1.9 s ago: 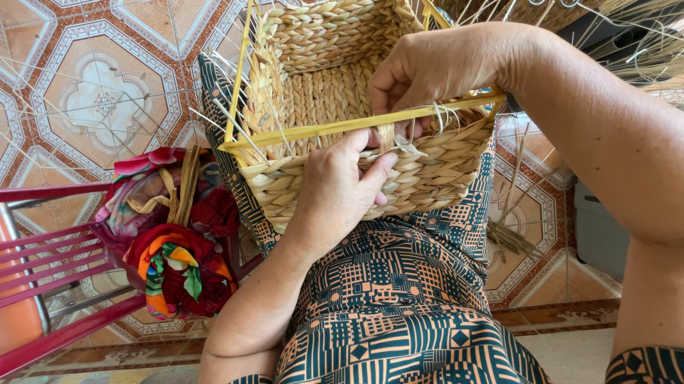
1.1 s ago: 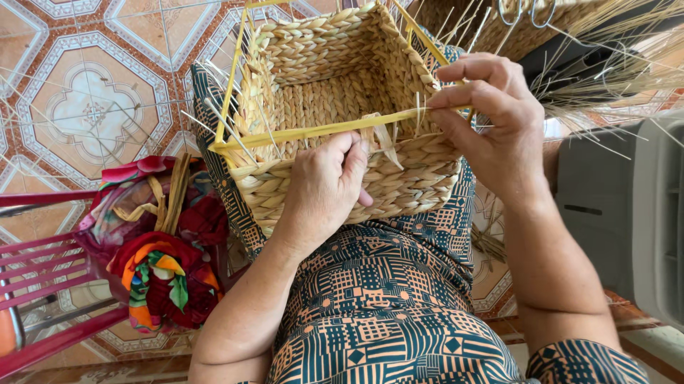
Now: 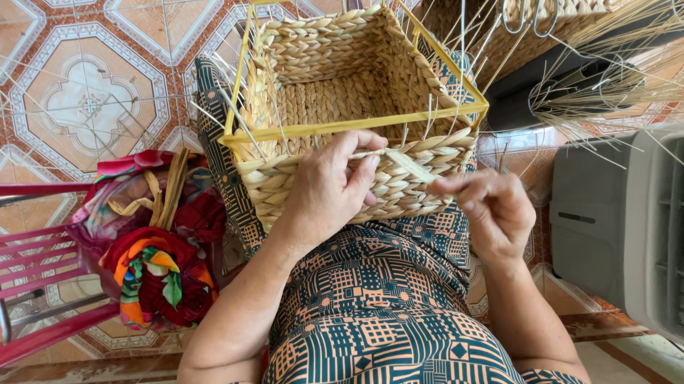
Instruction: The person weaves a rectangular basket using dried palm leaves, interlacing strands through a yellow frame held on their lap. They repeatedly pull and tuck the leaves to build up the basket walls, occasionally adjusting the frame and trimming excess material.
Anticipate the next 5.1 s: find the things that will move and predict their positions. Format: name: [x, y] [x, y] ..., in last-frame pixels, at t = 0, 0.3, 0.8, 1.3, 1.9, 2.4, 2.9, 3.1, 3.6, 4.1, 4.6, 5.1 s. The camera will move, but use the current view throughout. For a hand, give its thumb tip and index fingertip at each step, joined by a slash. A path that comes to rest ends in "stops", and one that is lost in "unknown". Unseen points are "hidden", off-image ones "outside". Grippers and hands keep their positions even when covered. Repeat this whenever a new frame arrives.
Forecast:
short pale leaf strand: [408, 164] [387, 161] [384, 150] [382, 140] [384, 137] [383, 135] [381, 138] [385, 141] [399, 147] [398, 156] [393, 157] [401, 140]
left hand: [378, 155]/[380, 141] [372, 162]/[381, 142] [380, 172]/[386, 133] [387, 160]/[380, 148] [385, 158]/[370, 154] [372, 179]/[389, 155] [378, 178]/[392, 153] [376, 178]/[392, 154] [387, 165]/[387, 141] [379, 159]/[384, 141] [368, 160]/[384, 141] [390, 162]/[401, 136]
right hand: [464, 196]/[466, 197] [416, 168]/[421, 166] [396, 50]/[383, 29] [374, 127]/[361, 129] [389, 124]/[365, 123] [381, 118]/[373, 112] [375, 126]/[370, 124] [380, 134]/[375, 132] [436, 60]/[424, 39] [420, 186]/[427, 182] [413, 167]/[417, 167] [440, 139]/[437, 130]

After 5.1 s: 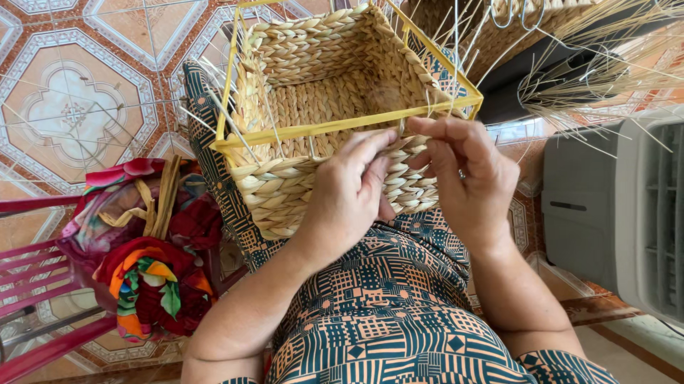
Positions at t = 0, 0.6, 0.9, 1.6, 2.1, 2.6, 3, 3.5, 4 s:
short pale leaf strand: [398, 139] [389, 139] [399, 144] [384, 145] [386, 146] [380, 145] [377, 145] [367, 148] [359, 151]
left hand: [388, 161]/[397, 134] [391, 149]/[402, 136] [383, 154]/[396, 131] [371, 153]/[368, 145] [364, 152]/[357, 145] [361, 153]/[357, 142] [357, 149]/[353, 147] [363, 155]/[352, 147] [348, 142]/[353, 133]
right hand: [436, 136]/[432, 127] [417, 139]/[418, 128] [412, 155]/[416, 139] [403, 165]/[407, 153] [405, 166]/[410, 158] [398, 168]/[406, 158] [392, 166]/[400, 156] [394, 165]/[401, 161] [374, 159]/[385, 151]

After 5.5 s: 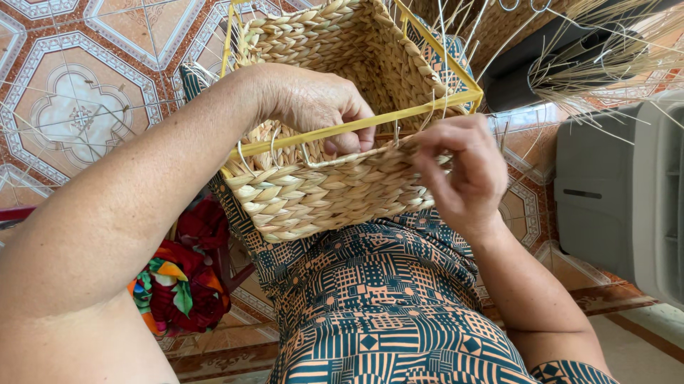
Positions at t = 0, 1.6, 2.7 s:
woven basket with yellow frame: [347, 119] [344, 128] [322, 124]
left hand: [351, 156]/[356, 157] outside [147, 194]/[135, 193]
right hand: [409, 149]/[417, 136] [480, 154]/[476, 147] [480, 151]/[472, 152]

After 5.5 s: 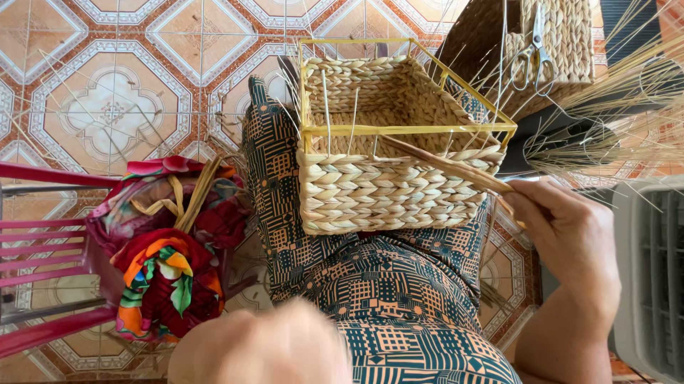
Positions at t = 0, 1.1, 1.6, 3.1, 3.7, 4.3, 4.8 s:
woven basket with yellow frame: [395, 144] [381, 143] [384, 143] [370, 142] [373, 143] [353, 143] [347, 144]
broad dried leaf strand: [454, 169] [351, 167] [330, 177] [283, 158] [325, 175] [325, 169] [354, 131]
left hand: [346, 375]/[383, 343] [303, 204]/[297, 206] [277, 209]/[275, 215] [347, 164]/[351, 148] [311, 173]/[292, 165] [305, 180]/[308, 157] [338, 160]/[335, 148]
right hand: [513, 194]/[512, 178] [402, 161]/[409, 159] [387, 148]/[401, 152] [367, 153]/[366, 148] [354, 159]/[355, 157] [346, 178]/[342, 152] [357, 148]/[360, 141]

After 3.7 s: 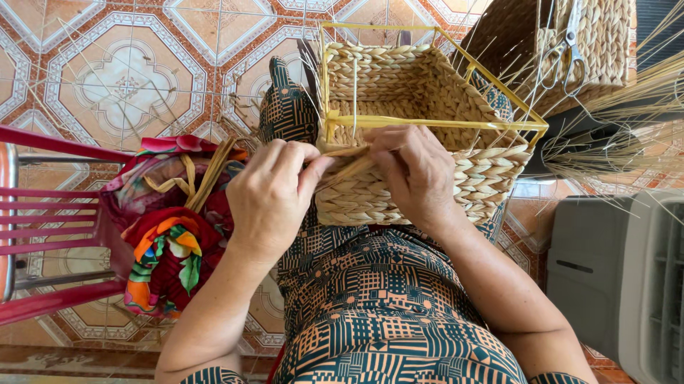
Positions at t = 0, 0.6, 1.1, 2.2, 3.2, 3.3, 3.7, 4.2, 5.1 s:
woven basket with yellow frame: [417, 130] [410, 128] [410, 129] [375, 132] [410, 131] [412, 131] [419, 129] [419, 131] [411, 129]
broad dried leaf strand: [344, 163] [346, 157] [378, 120] [327, 152] [327, 152] [327, 152] [366, 150] [364, 151] [340, 149]
long thin dried leaf strand: hidden hidden hidden hidden hidden hidden [221, 181] [210, 166] [244, 144]
left hand: [331, 160]/[312, 150] [325, 167]/[329, 143] [360, 148]/[358, 135] [200, 132]/[199, 130] unknown
right hand: [376, 149]/[379, 146] [367, 168]/[366, 140] [380, 137]/[384, 130] [430, 153]/[432, 151] [408, 163]/[403, 152] [393, 157]/[389, 129] [382, 157]/[387, 150] [379, 178]/[381, 171] [365, 159]/[363, 139]

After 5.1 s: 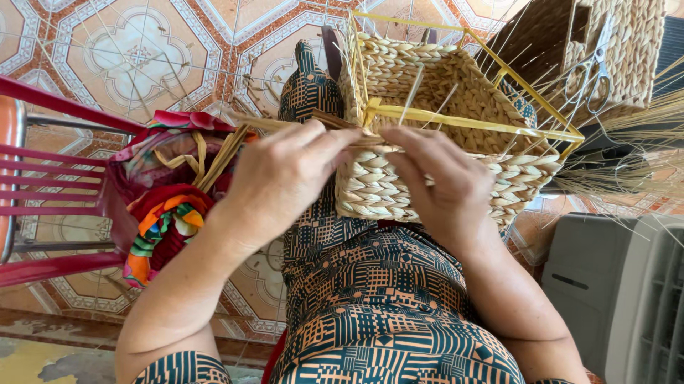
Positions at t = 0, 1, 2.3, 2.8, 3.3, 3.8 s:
broad dried leaf strand: [363, 141] [328, 185] [324, 190] [324, 190] [342, 173] [339, 167]
long thin dried leaf strand: [273, 125] [340, 78] [295, 134] [318, 106] stops
metal scissors: [594, 66] [594, 66] [594, 66] [598, 55] [598, 41] [605, 48]
left hand: [349, 159]/[352, 138] [361, 121]/[370, 107] [203, 121]/[205, 109] [262, 167]/[270, 164] [326, 174]/[334, 174] [328, 150]/[327, 135]
right hand: [393, 153]/[394, 132] [390, 157]/[377, 121] [642, 166]/[649, 154] [607, 52]/[605, 32] [583, 43]/[595, 28] [598, 42]/[595, 35]

